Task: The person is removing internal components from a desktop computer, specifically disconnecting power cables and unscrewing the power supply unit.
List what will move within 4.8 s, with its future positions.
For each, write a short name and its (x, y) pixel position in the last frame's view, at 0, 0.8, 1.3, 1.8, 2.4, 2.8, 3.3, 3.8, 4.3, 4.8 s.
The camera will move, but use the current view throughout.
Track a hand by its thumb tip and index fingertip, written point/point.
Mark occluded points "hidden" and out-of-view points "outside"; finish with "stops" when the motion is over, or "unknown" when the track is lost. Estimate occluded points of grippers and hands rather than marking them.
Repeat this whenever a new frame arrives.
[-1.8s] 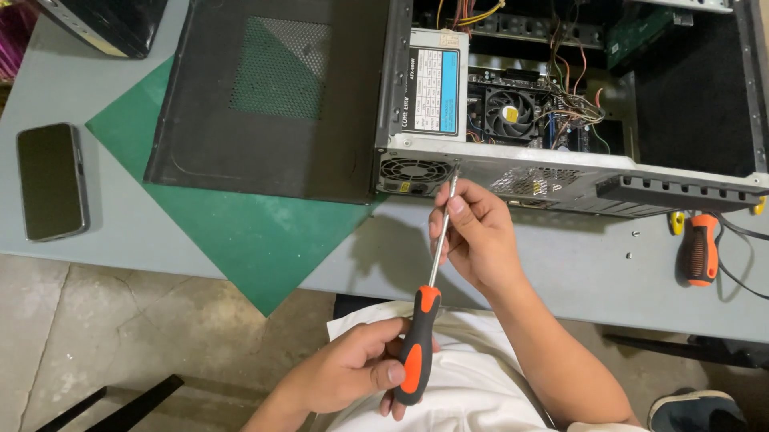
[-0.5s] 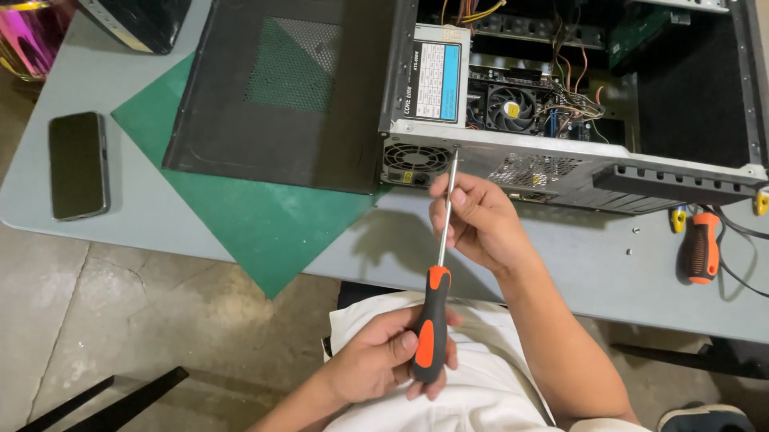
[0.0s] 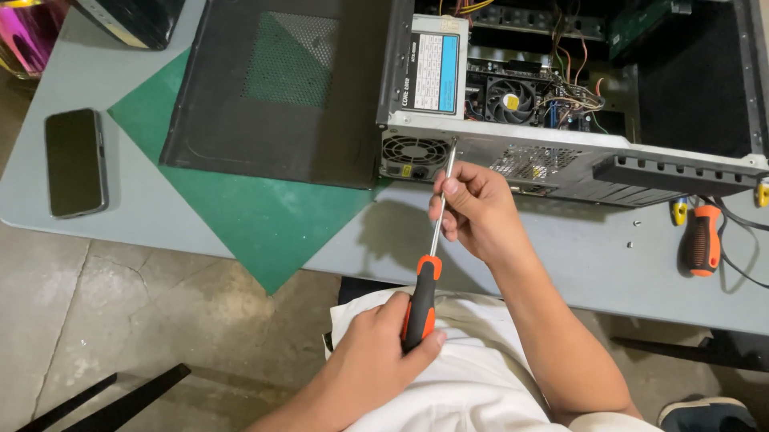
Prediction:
long screwdriver with black and orange handle: (428, 275) (433, 273) (437, 272) (469, 273) (480, 271) (477, 273) (463, 283) stops
open desktop computer case: (574, 92) (574, 92) (574, 92) (576, 87) (572, 95) (576, 108) (581, 104) (578, 109) stops
left hand: (438, 337)/(415, 335) (441, 330)/(449, 309) (429, 310)/(426, 260) (473, 17)/outside (472, 25)/(434, 8) (483, 28)/(447, 15) (470, 32)/(453, 33) (477, 42)/(453, 29) (476, 45)/(460, 9) (478, 45)/(460, 6)
right hand: (443, 181)/(439, 191) (451, 189)/(440, 193) (445, 308)/(412, 302) (474, 307)/(447, 314) (489, 297)/(457, 299) (477, 300)/(452, 283) (456, 308)/(437, 304) stops

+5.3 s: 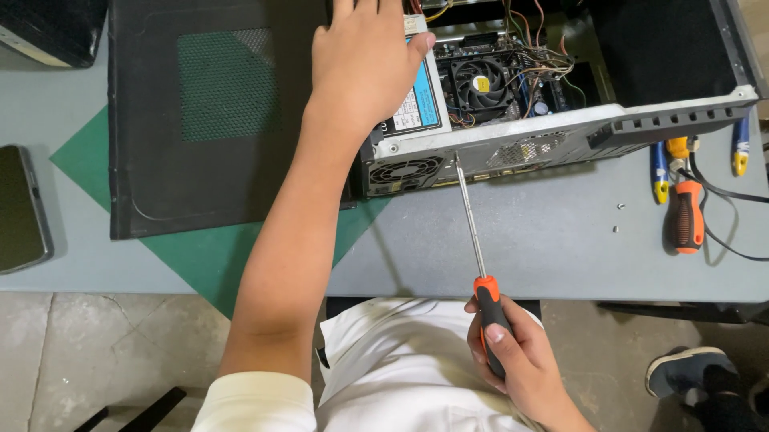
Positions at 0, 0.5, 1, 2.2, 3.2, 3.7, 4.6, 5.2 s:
long screwdriver with black and orange handle: (488, 294) (485, 290) (483, 291) (498, 283) (514, 281) (518, 283) (495, 290) (477, 304)
left hand: (427, 36)/outside (426, 35)/(390, 0) (426, 36)/outside (419, 25)/(419, 23) (505, 233)/(503, 250) (507, 234)/(507, 253) (513, 281)/(512, 299) (489, 312)/(496, 313)
right hand: (489, 325)/(464, 315) (487, 320)/(463, 314) (487, 321)/(465, 316) (493, 318)/(514, 272) (521, 329)/(525, 270) (558, 341)/(529, 273) (497, 346)/(489, 324) (514, 377)/(448, 344)

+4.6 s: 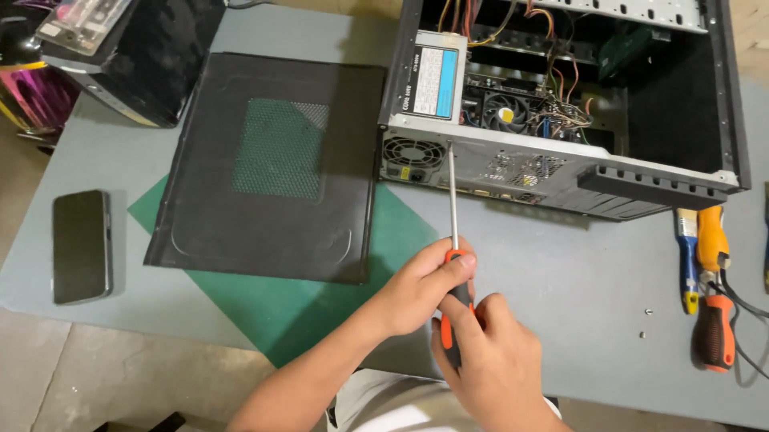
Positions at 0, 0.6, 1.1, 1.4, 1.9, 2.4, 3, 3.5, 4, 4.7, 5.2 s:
long screwdriver with black and orange handle: (457, 268) (436, 270) (446, 269) (433, 270) (435, 268) (436, 267) (430, 267) (428, 271) (430, 270) (439, 270) (438, 270)
left hand: (471, 259)/(467, 277) (438, 262)/(448, 279) (444, 278)/(466, 270) (438, 269)/(446, 271) (436, 263)/(450, 259) (432, 271)/(453, 253) (444, 267)/(428, 259) (434, 271)/(446, 251) (439, 273)/(441, 253) (432, 275)/(453, 258) (437, 260)/(461, 226)
right hand: (444, 323)/(443, 297) (446, 342)/(403, 308) (470, 318)/(417, 313) (420, 321)/(407, 292) (439, 312)/(411, 297) (447, 317)/(412, 269) (428, 328)/(412, 299) (429, 332)/(406, 307) (427, 339)/(406, 312) (458, 329)/(409, 301) (473, 322)/(422, 275)

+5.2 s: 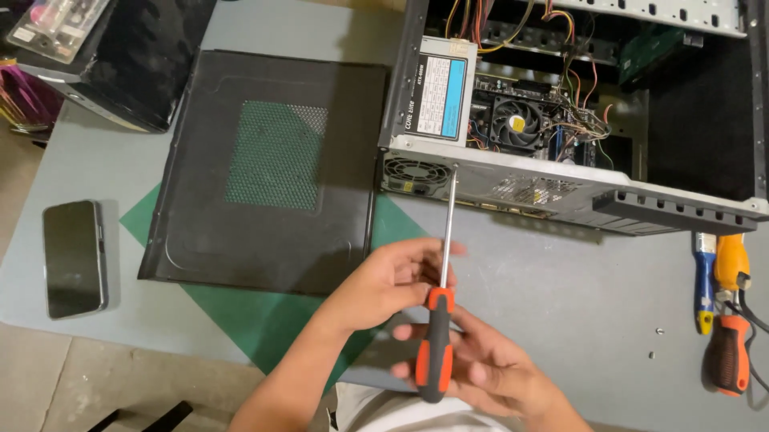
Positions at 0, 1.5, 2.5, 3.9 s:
long screwdriver with black and orange handle: (440, 305) (595, 335) (389, 288) (388, 288)
left hand: (439, 291)/(465, 254) (485, 278)/(509, 269) (401, 195)/(411, 170) (384, 330)/(352, 321)
right hand: (476, 371)/(423, 307) (614, 347)/(594, 321) (394, 296)/(380, 280) (384, 295)/(389, 283)

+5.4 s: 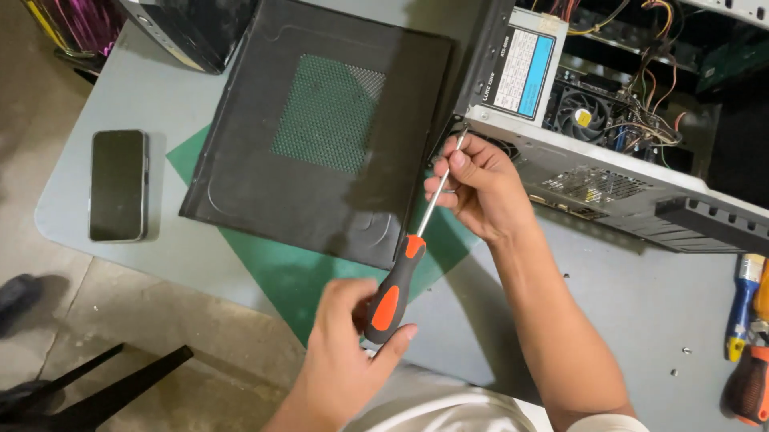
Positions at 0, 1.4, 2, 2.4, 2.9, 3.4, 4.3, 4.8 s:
long screwdriver with black and orange handle: (411, 251) (420, 253) (410, 250) (413, 253) (418, 252) (413, 253) (445, 292) (457, 292)
small metal screw: (466, 128) (466, 128) (466, 128) (466, 128) (466, 128) (466, 128) (540, 254) (542, 277)
left hand: (408, 331)/(376, 292) (408, 316)/(399, 286) (424, 326)/(377, 255) (433, 333)/(383, 265) (416, 312)/(389, 283) (414, 316)/(389, 282) (431, 314)/(431, 291) (438, 309)/(447, 288)
right hand: (450, 158)/(446, 155) (443, 170)/(439, 172) (443, 166)/(437, 166) (448, 164)/(443, 161) (445, 168)/(443, 169) (441, 177)/(440, 175) (502, 266)/(504, 270) (557, 285)/(555, 264)

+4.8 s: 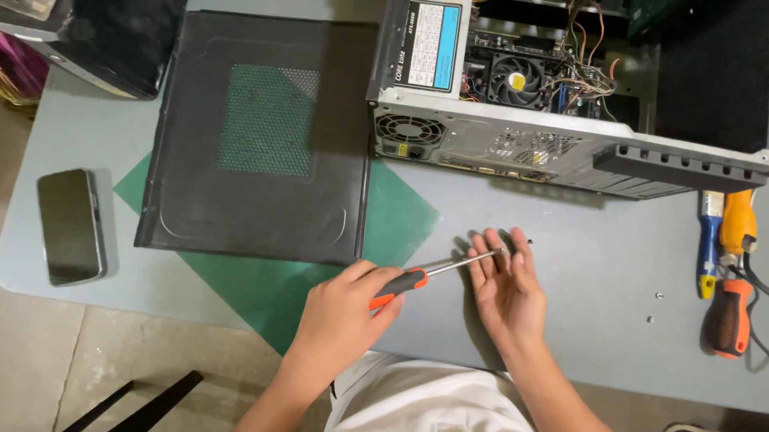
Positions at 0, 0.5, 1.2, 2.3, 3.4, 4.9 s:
long screwdriver with black and orange handle: (412, 280) (405, 278) (367, 260) (362, 248) (355, 245) (361, 248)
small metal screw: (501, 250) (505, 250) (525, 242) stops
left hand: (395, 299)/(402, 276) (387, 297)/(394, 271) (342, 276)/(366, 272) (368, 291)/(370, 287) (351, 291)/(341, 280) (385, 301)/(335, 249)
right hand: (517, 255)/(514, 235) (520, 248)/(512, 246) (401, 190)/(381, 192) (371, 178)/(365, 183) (369, 176)/(372, 180) (371, 190)/(375, 190)

